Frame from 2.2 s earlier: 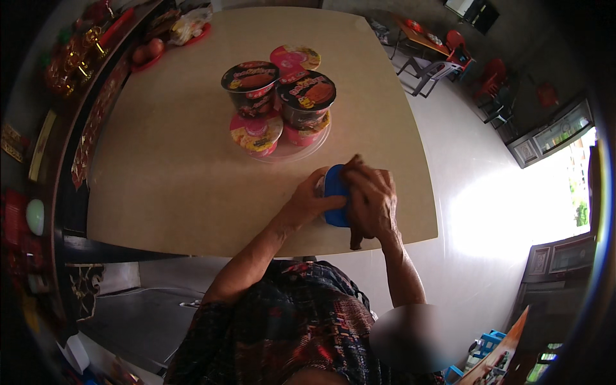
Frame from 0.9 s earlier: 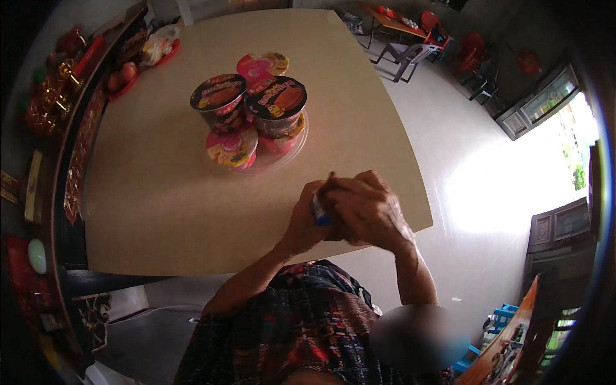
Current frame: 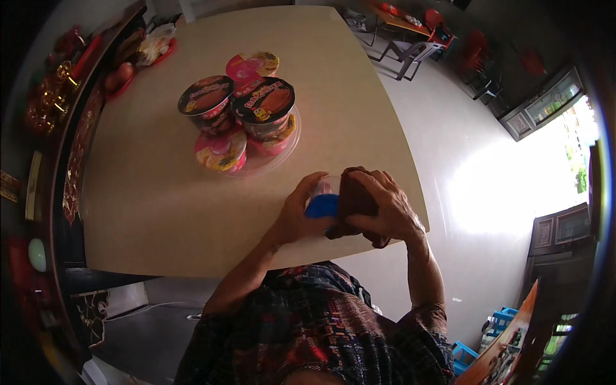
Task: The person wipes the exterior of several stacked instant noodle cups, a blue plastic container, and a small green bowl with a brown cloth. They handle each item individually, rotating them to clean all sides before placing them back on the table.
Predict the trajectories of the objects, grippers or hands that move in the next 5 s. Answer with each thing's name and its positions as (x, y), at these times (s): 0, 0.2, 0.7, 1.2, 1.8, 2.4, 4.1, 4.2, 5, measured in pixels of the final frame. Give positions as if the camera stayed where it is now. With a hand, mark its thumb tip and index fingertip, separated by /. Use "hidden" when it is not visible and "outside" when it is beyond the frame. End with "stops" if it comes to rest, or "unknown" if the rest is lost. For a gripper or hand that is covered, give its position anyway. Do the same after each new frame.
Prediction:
clear plastic container with blue lid: (327, 197) (338, 195) (347, 205) (357, 220) (348, 221) (354, 209) (355, 180) (352, 178) (338, 176)
brown cloth: (356, 204) (367, 207) (404, 209) (378, 206) (356, 201) (385, 203) (386, 208) (378, 209) (368, 217)
left hand: (334, 220)/(324, 176) (329, 203)/(313, 172) (344, 220)/(330, 174) (360, 230)/(338, 171) (357, 237)/(340, 157) (350, 224)/(339, 177) (363, 229)/(337, 158) (364, 232)/(338, 160) (339, 208)/(319, 168)
right hand: (351, 219)/(354, 174) (362, 208)/(372, 172) (409, 196)/(401, 183) (356, 201)/(340, 196) (357, 210)/(345, 195) (373, 235)/(376, 182) (386, 213)/(395, 194) (381, 213)/(385, 191) (364, 217)/(371, 199)

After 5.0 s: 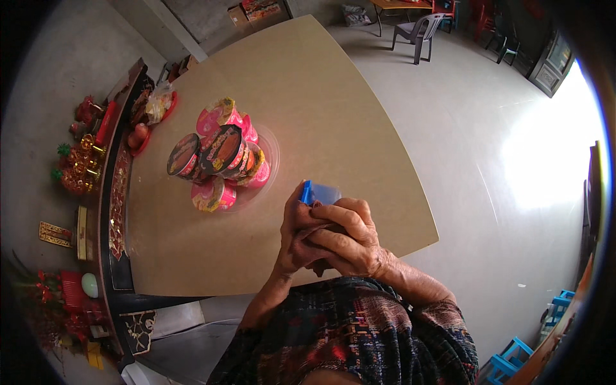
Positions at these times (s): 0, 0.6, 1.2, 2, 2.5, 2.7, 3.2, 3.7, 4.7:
clear plastic container with blue lid: (318, 197) (290, 208) (289, 185) (296, 186) (315, 198) (301, 187) (331, 210) (320, 198) (314, 191)
brown cloth: (318, 244) (338, 218) (328, 221) (319, 205) (345, 202) (328, 206) (371, 212) (359, 211) (366, 241)
left hand: (313, 232)/(304, 190) (267, 230)/(283, 189) (268, 194)/(292, 174) (280, 194)/(313, 180) (328, 210)/(301, 169) (316, 192)/(281, 163) (321, 201)/(294, 162) (281, 179)/(306, 173) (282, 183)/(295, 178)
right hand: (318, 243)/(314, 227) (318, 231)/(313, 179) (327, 204)/(330, 190) (325, 215)/(319, 195) (332, 163)/(322, 156) (325, 195)/(332, 168) (358, 227)/(353, 175) (368, 171)/(348, 161) (366, 212)/(363, 208)

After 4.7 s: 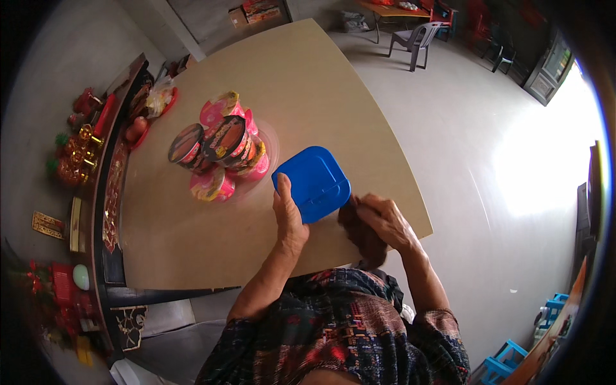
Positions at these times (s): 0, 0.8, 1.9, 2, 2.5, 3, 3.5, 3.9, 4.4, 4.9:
clear plastic container with blue lid: (312, 184) (326, 187) (339, 176) (329, 179) (221, 249) (148, 283) (138, 292) (155, 230) (158, 192) (120, 211)
brown cloth: (363, 232) (350, 188) (331, 238) (337, 238) (309, 228) (221, 224) (176, 244) (192, 236) (178, 243) (99, 188)
left hand: (281, 174)/(294, 172) (300, 172)/(304, 165) (308, 172)/(308, 166) (299, 177)/(299, 169) (199, 265)/(203, 253) (141, 301)/(149, 291) (139, 308)/(145, 301) (143, 239)/(149, 235) (143, 202)/(150, 206) (104, 285)/(91, 287)
right hand: (363, 203)/(360, 200) (354, 191)/(350, 166) (346, 243)/(329, 228) (352, 241)/(336, 227) (313, 245)/(297, 220) (220, 239)/(208, 216) (183, 250)/(171, 248) (200, 252)/(185, 242) (182, 240)/(173, 235) (84, 178)/(87, 175)

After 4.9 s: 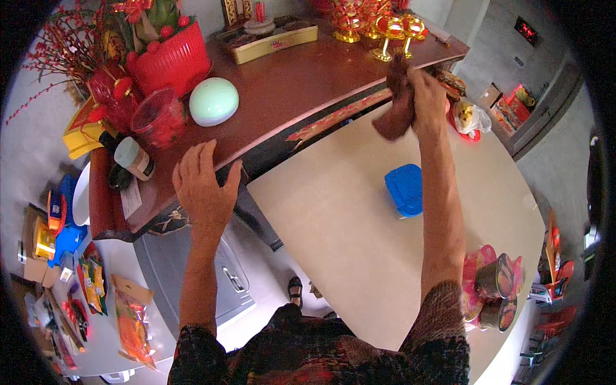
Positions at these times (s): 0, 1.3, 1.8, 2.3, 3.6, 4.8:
brown cloth: (397, 101) (264, 95) (295, 88) (289, 98) (232, 122) (342, 317)
small green bowl: (214, 101) (214, 101) (241, 100) (269, 212) (250, 269) (358, 252)
left hand: (237, 166)/(215, 141) (242, 153)/(200, 113) (256, 119)/(226, 80) (278, 241)/(258, 175) (267, 301)/(238, 239) (359, 274)/(351, 226)
right hand: (410, 71)/(402, 69) (279, 101)/(267, 87) (305, 91)/(291, 80) (296, 100)/(275, 88) (224, 119)/(212, 106) (351, 322)/(344, 309)

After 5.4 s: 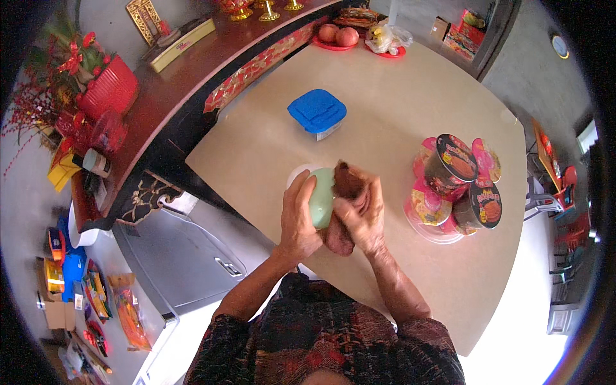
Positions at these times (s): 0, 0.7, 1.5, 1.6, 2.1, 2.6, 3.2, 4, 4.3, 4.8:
brown cloth: (344, 206) (345, 241) (324, 257) (334, 251) (373, 241) (368, 238) (385, 231) (360, 212) (353, 233) (361, 224)
small green bowl: (322, 197) (330, 238) (345, 221) (345, 219) (359, 237) (351, 235) (364, 212) (343, 234) (346, 228) (340, 235)
left hand: (337, 218)/(311, 178) (343, 250)/(344, 227) (317, 233)/(334, 228) (325, 237)/(342, 230) (349, 242)/(362, 226) (340, 241)/(355, 223) (342, 216)/(340, 189) (325, 205)/(356, 203) (329, 206)/(354, 207) (317, 209)/(354, 205)
right hand: (332, 201)/(349, 174) (347, 247)/(351, 227) (325, 258)/(328, 246) (332, 251)/(340, 238) (378, 224)/(383, 205) (375, 213)/(374, 204) (397, 211)/(398, 200) (356, 224)/(371, 202) (347, 259)/(352, 224) (358, 244)/(373, 223)

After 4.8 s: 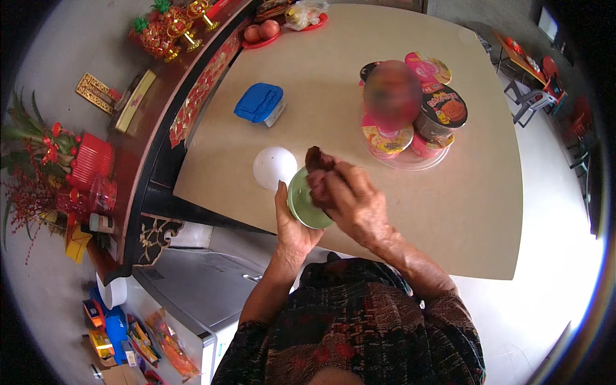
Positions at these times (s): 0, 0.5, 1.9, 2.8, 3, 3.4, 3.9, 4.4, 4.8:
brown cloth: (321, 179) (317, 227) (343, 181) (307, 172) (336, 155) (328, 185) (338, 174) (350, 191) (330, 204)
small green bowl: (310, 198) (310, 195) (320, 206) (312, 187) (311, 183) (298, 173) (331, 207) (344, 167) (337, 172)
left hand: (277, 182)/(312, 166) (278, 190)/(310, 178) (348, 229)/(307, 178) (334, 214)/(329, 192) (324, 201)/(314, 175) (285, 176)/(300, 162) (309, 190)/(326, 177) (331, 181)/(317, 165) (296, 179)/(258, 153)
right hand: (328, 199)/(330, 173) (326, 238)/(313, 219) (338, 187)/(337, 162) (314, 188)/(315, 165) (334, 157)/(336, 141) (319, 204)/(328, 172) (346, 176)/(347, 157) (355, 206)/(361, 179) (337, 213)/(340, 185)

